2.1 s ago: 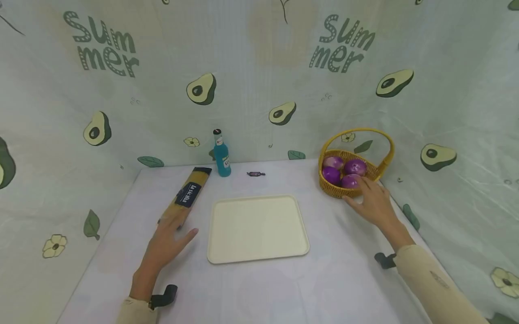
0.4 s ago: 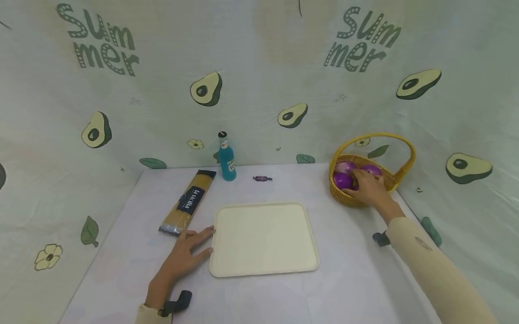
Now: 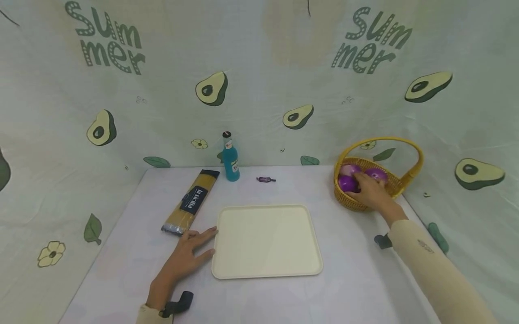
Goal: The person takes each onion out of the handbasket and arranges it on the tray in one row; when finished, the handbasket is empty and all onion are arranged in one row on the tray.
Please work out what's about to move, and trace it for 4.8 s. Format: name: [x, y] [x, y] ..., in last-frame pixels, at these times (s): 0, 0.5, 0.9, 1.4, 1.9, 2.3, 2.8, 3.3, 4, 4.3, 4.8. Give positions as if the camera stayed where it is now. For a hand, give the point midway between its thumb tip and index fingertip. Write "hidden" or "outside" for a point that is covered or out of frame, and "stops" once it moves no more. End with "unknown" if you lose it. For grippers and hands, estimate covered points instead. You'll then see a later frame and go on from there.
dark purple onion: [348, 184] [348, 183] [352, 181] [356, 180] [352, 181] [350, 182] [346, 183] [341, 185] [332, 188] [328, 189] [322, 191]
right hand: [354, 183] [354, 183] [357, 181] [361, 180] [358, 182] [354, 183] [349, 183] [345, 185] [337, 189] [333, 190] [326, 193]

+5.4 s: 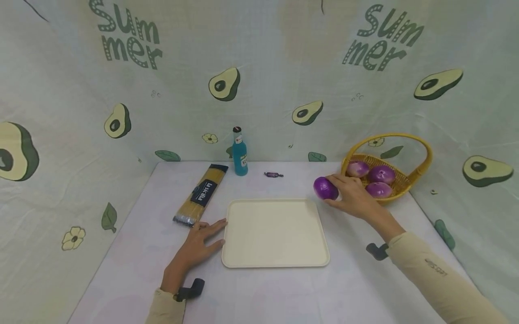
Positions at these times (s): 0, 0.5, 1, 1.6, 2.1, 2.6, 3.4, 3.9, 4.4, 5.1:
dark purple onion: [325, 188] [324, 189] [318, 190] [312, 192] [305, 192] [298, 193] [288, 194] [282, 196] [278, 198] [268, 199]
right hand: [331, 191] [328, 192] [322, 192] [316, 195] [309, 195] [301, 196] [290, 198] [284, 200] [280, 202] [270, 203]

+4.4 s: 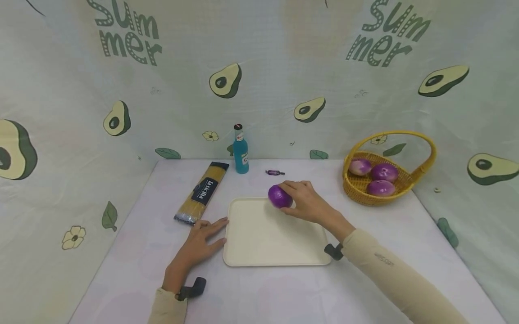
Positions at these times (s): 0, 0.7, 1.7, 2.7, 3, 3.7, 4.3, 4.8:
dark purple onion: [280, 196] [270, 198] [260, 200] [250, 201] [247, 202] [241, 203] [235, 203] [234, 203]
right hand: [282, 200] [272, 202] [261, 203] [250, 205] [247, 205] [241, 206] [235, 206] [235, 204]

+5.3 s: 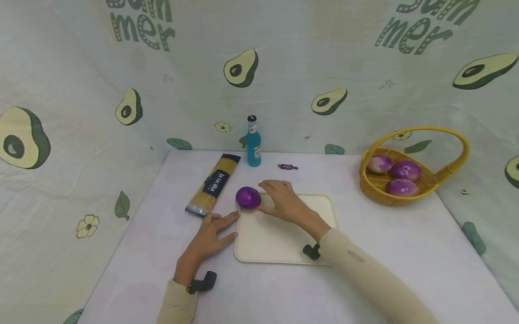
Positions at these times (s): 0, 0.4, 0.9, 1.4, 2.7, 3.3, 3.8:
right hand: [260, 199] [280, 197] [304, 194] [324, 193] [368, 186] [388, 185] [400, 185]

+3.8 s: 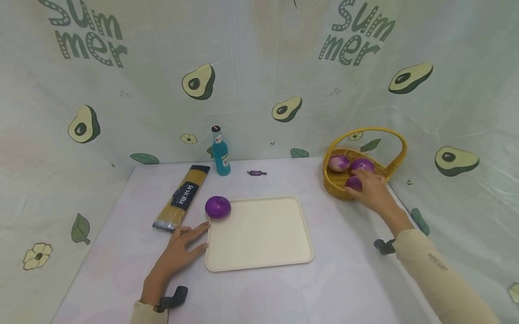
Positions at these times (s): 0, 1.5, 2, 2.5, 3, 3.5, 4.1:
purple onion with white patches: [356, 184] [357, 182] [356, 181] [354, 179] [354, 177] [350, 178] [347, 179]

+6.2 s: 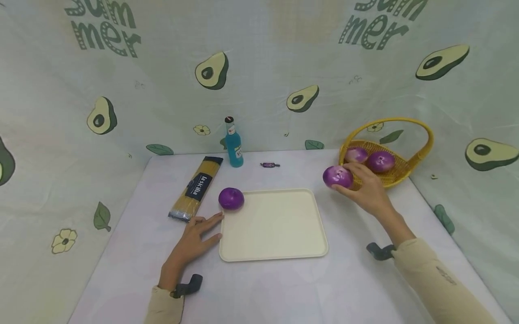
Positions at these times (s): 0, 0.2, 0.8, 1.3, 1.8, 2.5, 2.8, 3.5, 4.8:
purple onion with white patches: [337, 177] [335, 177] [329, 177] [324, 178] [317, 179] [313, 180] [311, 181] [303, 183] [282, 189]
right hand: [342, 177] [339, 177] [335, 177] [329, 178] [321, 180] [317, 181] [314, 182] [307, 184] [283, 191]

